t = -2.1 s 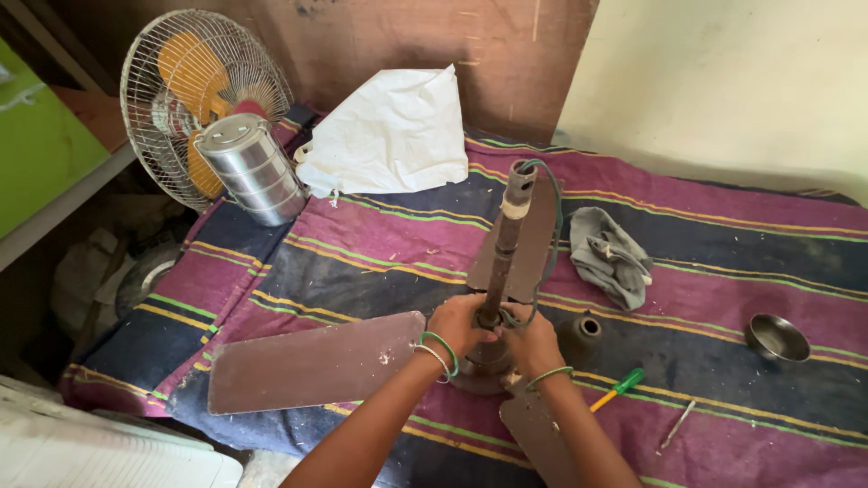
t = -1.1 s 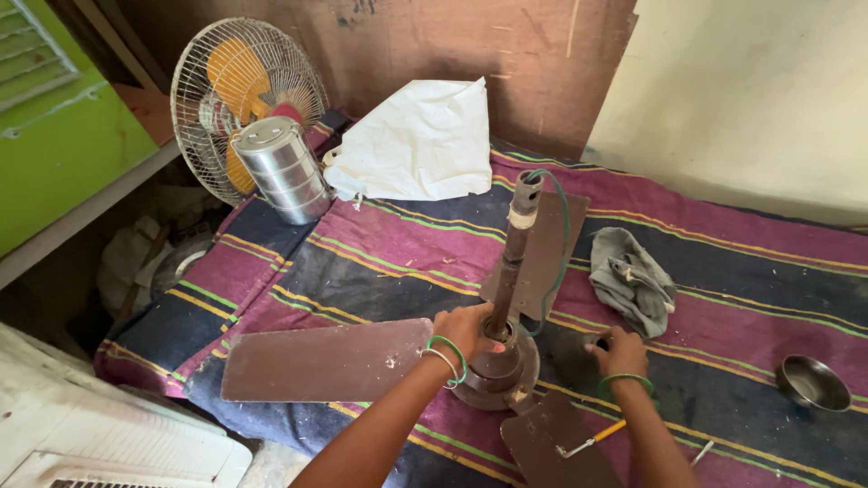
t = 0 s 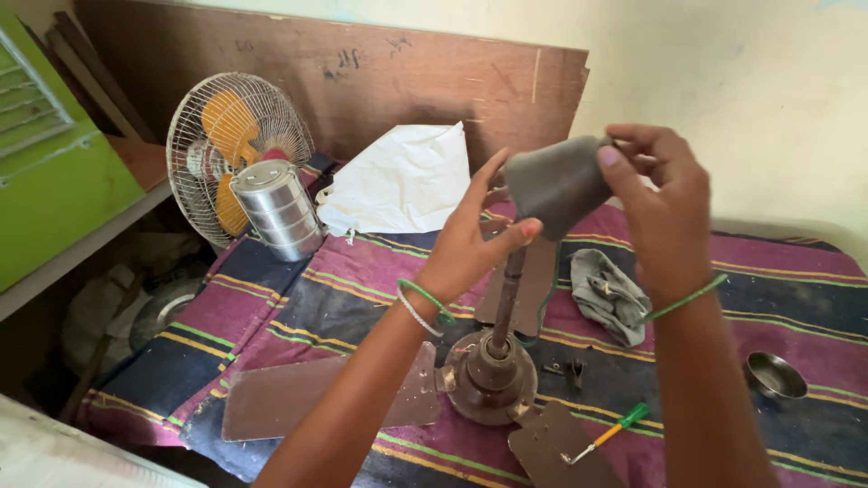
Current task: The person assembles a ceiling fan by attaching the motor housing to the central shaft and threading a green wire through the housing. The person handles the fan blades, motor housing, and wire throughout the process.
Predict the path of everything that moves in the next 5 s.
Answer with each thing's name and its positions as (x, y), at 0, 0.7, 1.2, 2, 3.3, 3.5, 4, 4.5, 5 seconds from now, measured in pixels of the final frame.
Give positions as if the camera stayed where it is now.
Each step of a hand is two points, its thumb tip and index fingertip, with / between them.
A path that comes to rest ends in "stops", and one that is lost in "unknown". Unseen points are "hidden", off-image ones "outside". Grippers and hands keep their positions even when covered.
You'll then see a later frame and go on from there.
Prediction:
dark bell-shaped fan housing cover: (559, 183) (517, 227) (531, 227) (535, 226) (536, 234) (536, 237) (532, 235) (534, 237) (526, 232)
left hand: (533, 227)/(502, 157) (539, 254)/(497, 194) (554, 244)/(521, 175) (553, 241)/(522, 177) (555, 258)/(524, 188) (557, 262)/(526, 194) (554, 262)/(518, 193) (554, 263)/(521, 196) (545, 263)/(519, 194)
right hand: (606, 155)/(613, 134) (518, 207)/(536, 168) (523, 206)/(533, 179) (532, 194)/(538, 180) (529, 231)/(535, 194) (533, 231)/(534, 194) (524, 245)/(530, 196) (524, 251)/(535, 198) (517, 240)/(529, 192)

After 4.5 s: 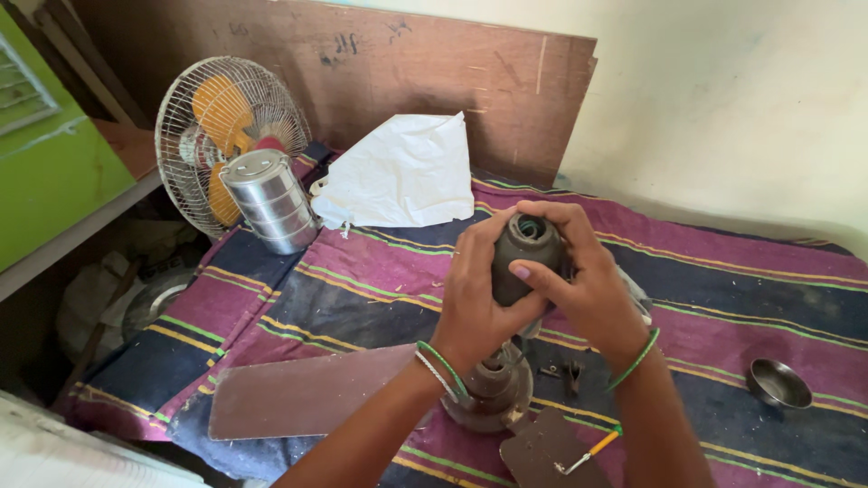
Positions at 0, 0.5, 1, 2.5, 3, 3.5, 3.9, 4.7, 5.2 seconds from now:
dark bell-shaped fan housing cover: (523, 260) (516, 255) (512, 270) (525, 280) (518, 293) (508, 300) (510, 306) (534, 297) (519, 308)
green wire: hidden hidden hidden (537, 217) (535, 229) (535, 231) (535, 240) stops
left hand: (546, 282)/(512, 209) (537, 281)/(510, 206) (532, 294)/(507, 222) (549, 275)/(532, 225) (538, 255)/(535, 219) (532, 255)/(542, 220) (532, 264)/(536, 238) (536, 257)/(539, 243) (536, 266)/(542, 242)
right hand: (514, 267)/(528, 210) (506, 258)/(521, 205) (498, 271)/(522, 221) (545, 235)/(557, 222) (545, 253)/(549, 243) (519, 284)/(538, 240) (512, 298)/(541, 253) (513, 300)/(546, 260) (522, 307)/(552, 253)

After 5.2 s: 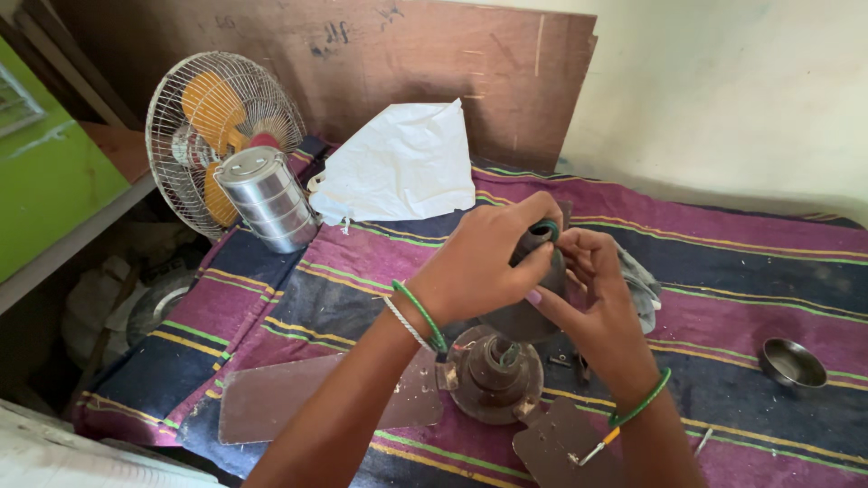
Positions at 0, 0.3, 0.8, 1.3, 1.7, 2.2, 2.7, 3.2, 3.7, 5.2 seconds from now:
dark bell-shaped fan housing cover: (529, 296) (544, 284) (551, 288) (535, 285) (529, 275) (535, 284) (535, 294) (534, 291) (527, 290) (531, 274)
green wire: (547, 226) (547, 223) (547, 217) (547, 211) (550, 200) (549, 202) (550, 206) (548, 197) (554, 197) (549, 176)
left hand: (545, 251)/(549, 226) (542, 257)/(552, 223) (552, 226)/(553, 202) (548, 253)/(558, 179) (547, 241)/(558, 172) (547, 249)/(554, 170) (553, 265)/(544, 216) (545, 246)/(538, 222) (547, 245)/(535, 226) (564, 282)/(543, 221)
right hand: (531, 294)/(559, 238) (533, 291)/(559, 232) (555, 248)/(555, 228) (555, 233)/(566, 221) (554, 211)/(563, 206) (550, 231)/(557, 221) (570, 210)/(576, 211) (554, 222)/(564, 219) (566, 212)/(570, 214) (559, 221)/(558, 219)

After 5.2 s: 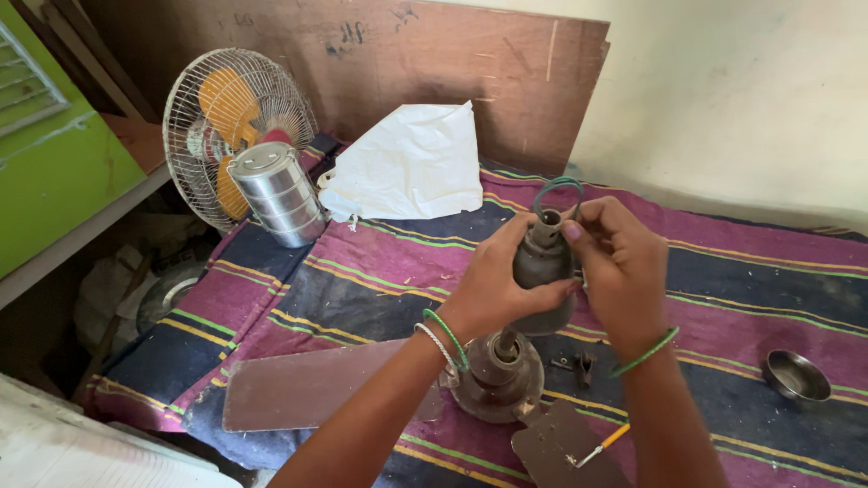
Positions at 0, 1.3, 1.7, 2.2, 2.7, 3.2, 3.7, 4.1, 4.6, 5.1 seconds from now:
dark bell-shaped fan housing cover: (541, 278) (538, 276) (535, 275) (547, 268) (543, 273) (538, 278) (541, 273) (539, 271) (530, 318) (526, 291)
green wire: (563, 182) (597, 171) (587, 145) (638, 163) (622, 155) (590, 265) (623, 225) (491, 275) (462, 248) (502, 311)
left hand: (573, 288)/(555, 227) (566, 291)/(551, 230) (567, 288)/(550, 226) (573, 285)/(557, 224) (570, 290)/(555, 227) (570, 282)/(566, 208) (571, 280)/(561, 217) (568, 265)/(545, 233) (551, 252)/(542, 228) (539, 251)/(553, 227)
right hand: (571, 226)/(571, 225) (594, 177)/(607, 191) (564, 210)/(552, 218) (619, 140)/(617, 163) (575, 182)/(559, 179) (580, 221)/(582, 224) (587, 182)/(579, 197) (563, 228)/(560, 217) (510, 258)/(498, 228) (565, 246)/(559, 240)

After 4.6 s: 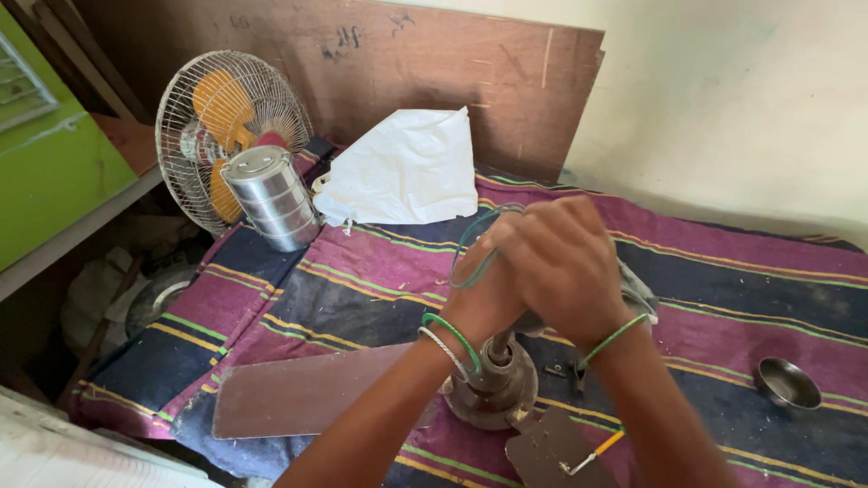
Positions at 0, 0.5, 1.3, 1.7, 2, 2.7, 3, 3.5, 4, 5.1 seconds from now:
dark bell-shaped fan housing cover: (530, 321) (527, 294) (532, 275) (542, 289) (538, 286) (548, 268) (537, 279) (539, 280) (534, 273) (507, 351)
green wire: (464, 251) (503, 314) (537, 317) (565, 325) (544, 323) (650, 275) (660, 263) (589, 233) (586, 234) (581, 266)
left hand: (551, 255)/(542, 231) (539, 254)/(554, 230) (560, 269)/(555, 216) (562, 274)/(555, 228) (561, 264)/(556, 225) (566, 261)/(554, 222) (556, 268)/(549, 229) (557, 259)/(551, 216) (563, 247)/(547, 203) (526, 329)/(520, 291)
right hand: (512, 261)/(500, 231) (566, 250)/(561, 243) (576, 227)/(582, 235) (579, 233)/(585, 244) (578, 235)/(577, 238) (682, 223)/(680, 241) (660, 227)/(661, 232) (549, 299)/(573, 226) (535, 285)/(556, 218) (530, 304)/(526, 299)

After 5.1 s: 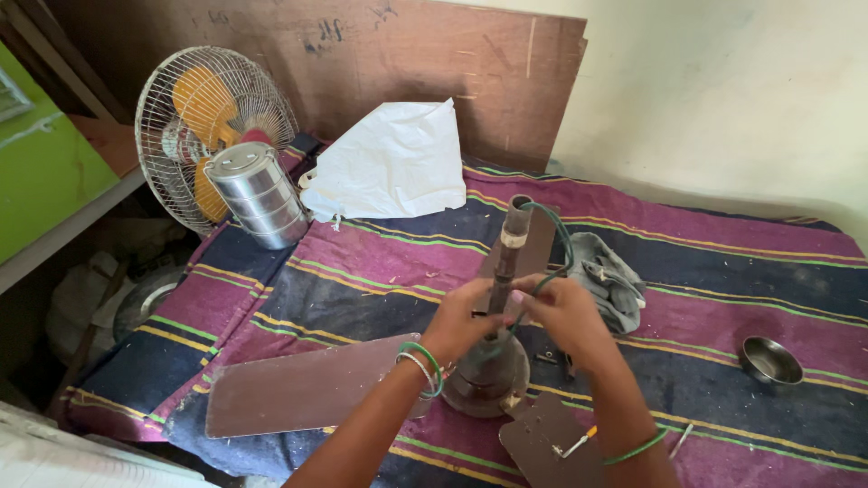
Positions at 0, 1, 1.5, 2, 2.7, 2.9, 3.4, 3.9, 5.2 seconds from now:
dark bell-shaped fan housing cover: (494, 346) (489, 355) (495, 330) (502, 276) (505, 275) (508, 278) (506, 279) (517, 279) (521, 242)
green wire: (564, 258) (531, 269) (531, 269) (548, 276) (565, 265) (569, 262) (565, 270) (566, 300) (654, 284)
left hand: (511, 323)/(505, 285) (486, 374)/(463, 333) (492, 354)/(464, 307) (514, 310)/(487, 239) (528, 297)/(502, 235) (530, 300)/(504, 236) (528, 300)/(506, 239) (539, 300)/(511, 231) (544, 270)/(535, 184)
right hand: (515, 297)/(511, 293) (511, 318)/(496, 337) (525, 311)/(509, 302) (540, 313)/(528, 262) (569, 253)/(551, 232) (564, 247)/(549, 226) (569, 234)/(547, 233) (553, 244)/(537, 232) (651, 305)/(670, 317)

